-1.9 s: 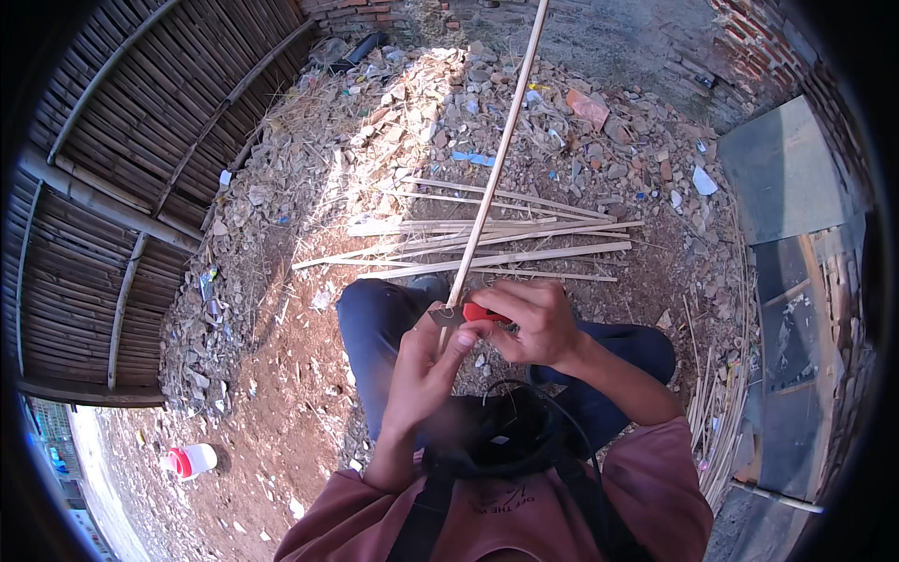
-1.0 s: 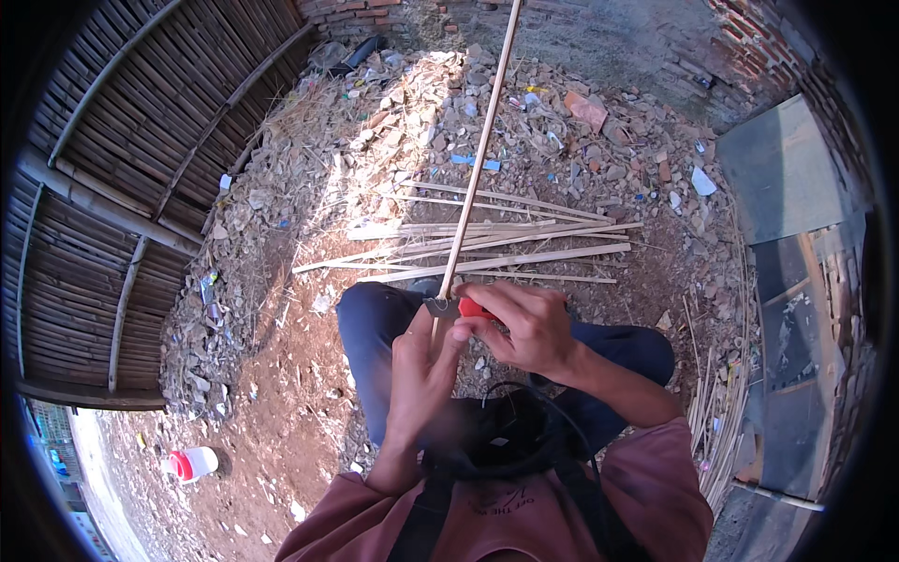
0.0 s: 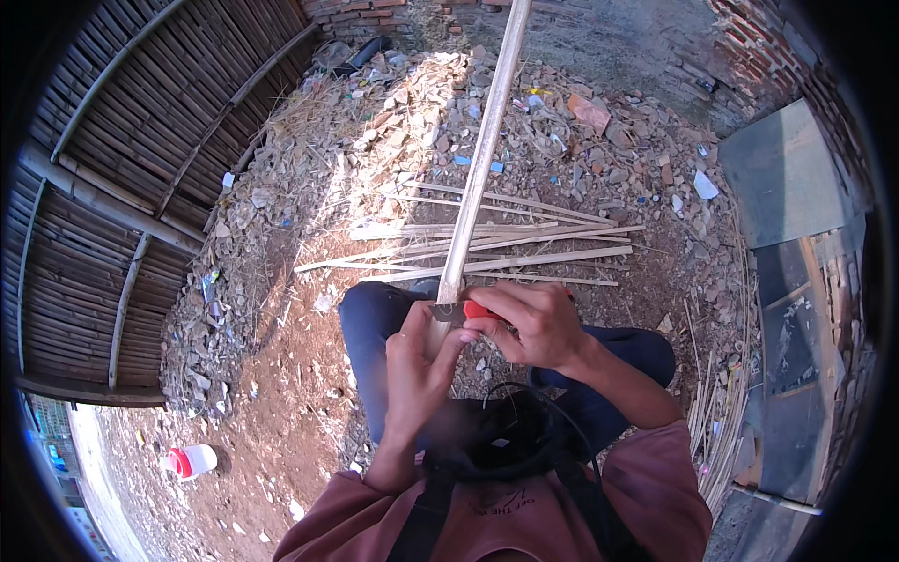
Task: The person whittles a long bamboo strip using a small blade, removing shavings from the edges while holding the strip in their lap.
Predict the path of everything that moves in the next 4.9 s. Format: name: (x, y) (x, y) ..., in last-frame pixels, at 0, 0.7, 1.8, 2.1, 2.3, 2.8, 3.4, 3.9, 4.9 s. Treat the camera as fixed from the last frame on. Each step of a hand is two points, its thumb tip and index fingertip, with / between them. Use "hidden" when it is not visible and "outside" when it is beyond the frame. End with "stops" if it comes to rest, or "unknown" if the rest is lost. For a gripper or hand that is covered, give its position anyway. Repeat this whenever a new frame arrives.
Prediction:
long bamboo strip: (480, 166) (478, 169) (482, 165) (479, 165) (478, 165) (471, 166) (474, 167) (496, 166) (500, 169)
left hand: (472, 324)/(456, 313) (470, 317)/(445, 330) (474, 320)/(456, 313) (471, 315)/(452, 309) (473, 314)/(456, 311) (468, 313)/(461, 307) (465, 314)/(463, 311) (469, 311)/(461, 316) (483, 327)/(456, 320)
right hand: (470, 324)/(471, 300) (467, 321)/(469, 291) (470, 319)/(468, 293) (466, 319)/(465, 292) (465, 319)/(466, 291) (468, 314)/(467, 279) (467, 315)/(466, 283) (470, 306)/(477, 272) (470, 324)/(469, 300)

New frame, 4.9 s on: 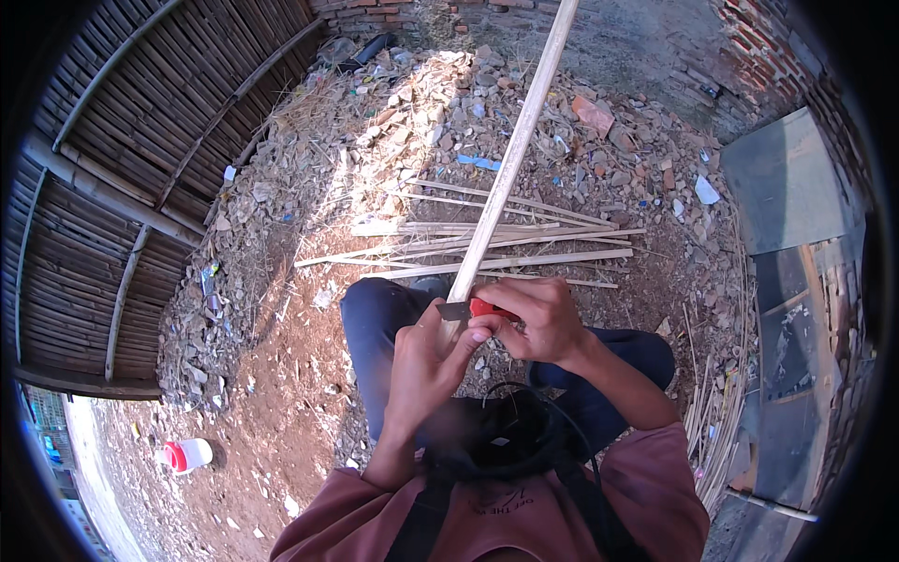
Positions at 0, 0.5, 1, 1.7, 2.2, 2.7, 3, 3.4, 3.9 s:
long bamboo strip: (508, 169) (506, 168) (506, 159) (503, 160) (507, 162) (506, 162) (506, 161) (507, 161) (539, 161)
red utility knife: (490, 309) (490, 303) (492, 302) (489, 308) (487, 307) (489, 303) (493, 299) (493, 295) (526, 256)
left hand: (487, 325)/(460, 317) (482, 319)/(466, 312) (481, 317)/(460, 317) (481, 324)/(466, 315) (483, 324)/(480, 319) (481, 320)/(481, 316) (486, 311)/(476, 323) (483, 306)/(474, 304) (488, 320)/(477, 309)
right hand: (475, 321)/(475, 298) (474, 318)/(478, 293) (476, 315)/(477, 288) (476, 320)/(475, 297) (474, 320)/(475, 294) (473, 314)/(476, 288) (472, 309)/(479, 279) (474, 304)/(479, 270) (500, 264)/(511, 242)

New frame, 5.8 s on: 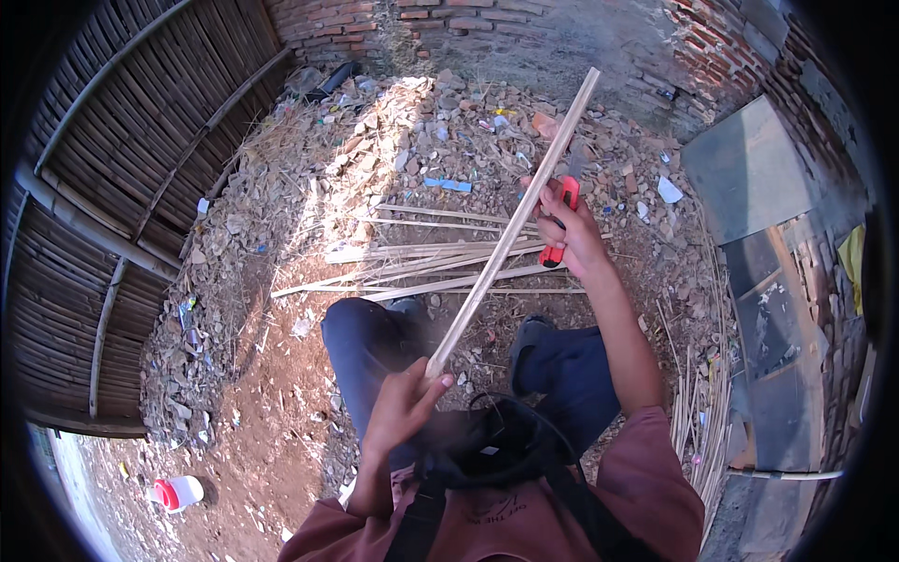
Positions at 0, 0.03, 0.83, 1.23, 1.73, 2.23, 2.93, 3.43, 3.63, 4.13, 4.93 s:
long bamboo strip: (520, 219) (522, 220) (496, 181) (459, 184) (462, 186) (458, 186) (462, 183) (470, 181) (473, 180) (455, 186) (463, 185)
red utility knife: (563, 214) (564, 214) (507, 255) (466, 314) (463, 316) (461, 312) (462, 303) (466, 295) (475, 279) (476, 291) (462, 312)
left hand: (451, 377)/(431, 385) (452, 378)/(432, 383) (455, 339)/(433, 326) (459, 337)/(432, 317) (460, 336)/(436, 317) (454, 330)/(435, 327) (445, 320)/(437, 319) (450, 315)/(435, 316) (455, 316)/(437, 327) (456, 327)/(439, 314) (450, 326)/(436, 318)
right hand: (548, 188)/(523, 183) (547, 189)/(525, 185) (500, 256)/(496, 254) (448, 333)/(455, 310) (449, 335)/(448, 311) (448, 328)/(445, 306) (443, 318)/(450, 298) (450, 306)/(454, 286) (459, 286)/(466, 268) (462, 302)/(468, 285) (447, 327)/(455, 313)

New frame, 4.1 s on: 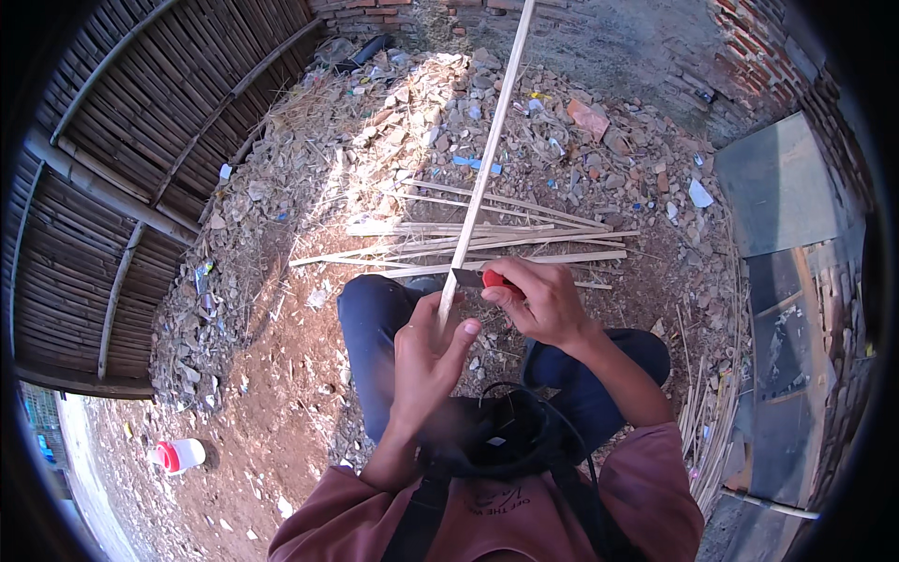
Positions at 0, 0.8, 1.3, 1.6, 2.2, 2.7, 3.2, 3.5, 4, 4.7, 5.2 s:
long bamboo strip: (485, 169) (493, 169) (485, 168) (496, 156) (496, 148) (490, 150) (498, 155) (502, 155) (497, 159) stops
red utility knife: (499, 281) (482, 302) (480, 295) (484, 294) (486, 290) (483, 296) (483, 297) (486, 293) (487, 288) (510, 264) (486, 295)
left hand: (474, 317)/(457, 301) (468, 315)/(454, 305) (462, 306)/(451, 310) (460, 300)/(451, 313) (464, 307)/(455, 305) (463, 313)/(451, 312) (468, 308)/(447, 322) (467, 305)/(450, 323) (466, 300)/(453, 318) (473, 314)/(455, 315) (471, 310)/(467, 300)
right hand: (483, 292)/(490, 274) (465, 316)/(474, 302) (457, 310)/(477, 296) (464, 301)/(481, 294) (467, 300)/(480, 287) (465, 307)/(477, 294) (464, 308)/(478, 296) (463, 307)/(478, 296) (468, 295)/(481, 284) (493, 274)/(501, 253) (468, 308)/(475, 289)

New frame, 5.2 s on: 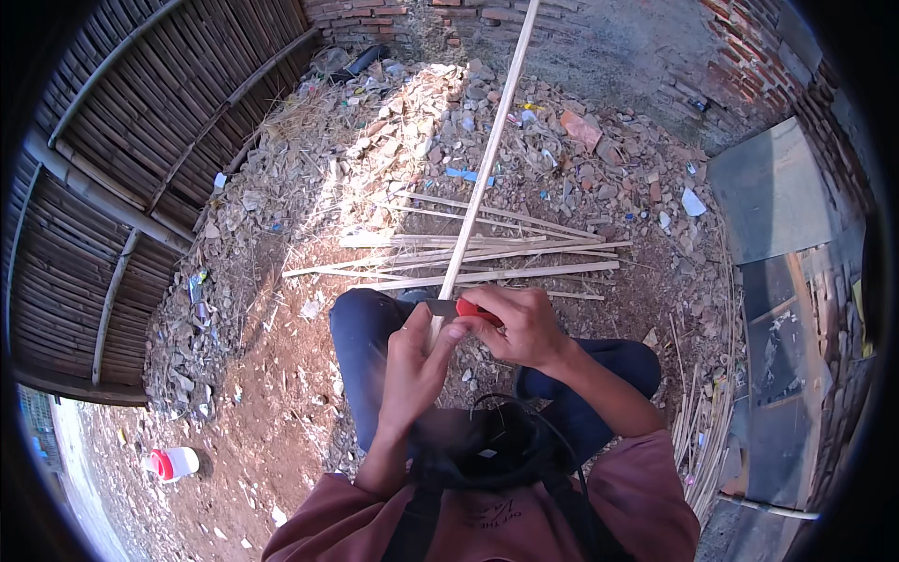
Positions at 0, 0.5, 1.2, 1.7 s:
long bamboo strip: (483, 174) (485, 173) (493, 168) (530, 178)
red utility knife: (476, 311) (476, 309) (476, 297) (572, 212)
left hand: (462, 325)/(458, 315) (455, 316)/(456, 306) (456, 306)/(447, 323) (468, 331)/(439, 354)
right hand: (458, 323)/(465, 304) (456, 320)/(462, 299) (459, 305)/(465, 287) (549, 211)/(553, 205)

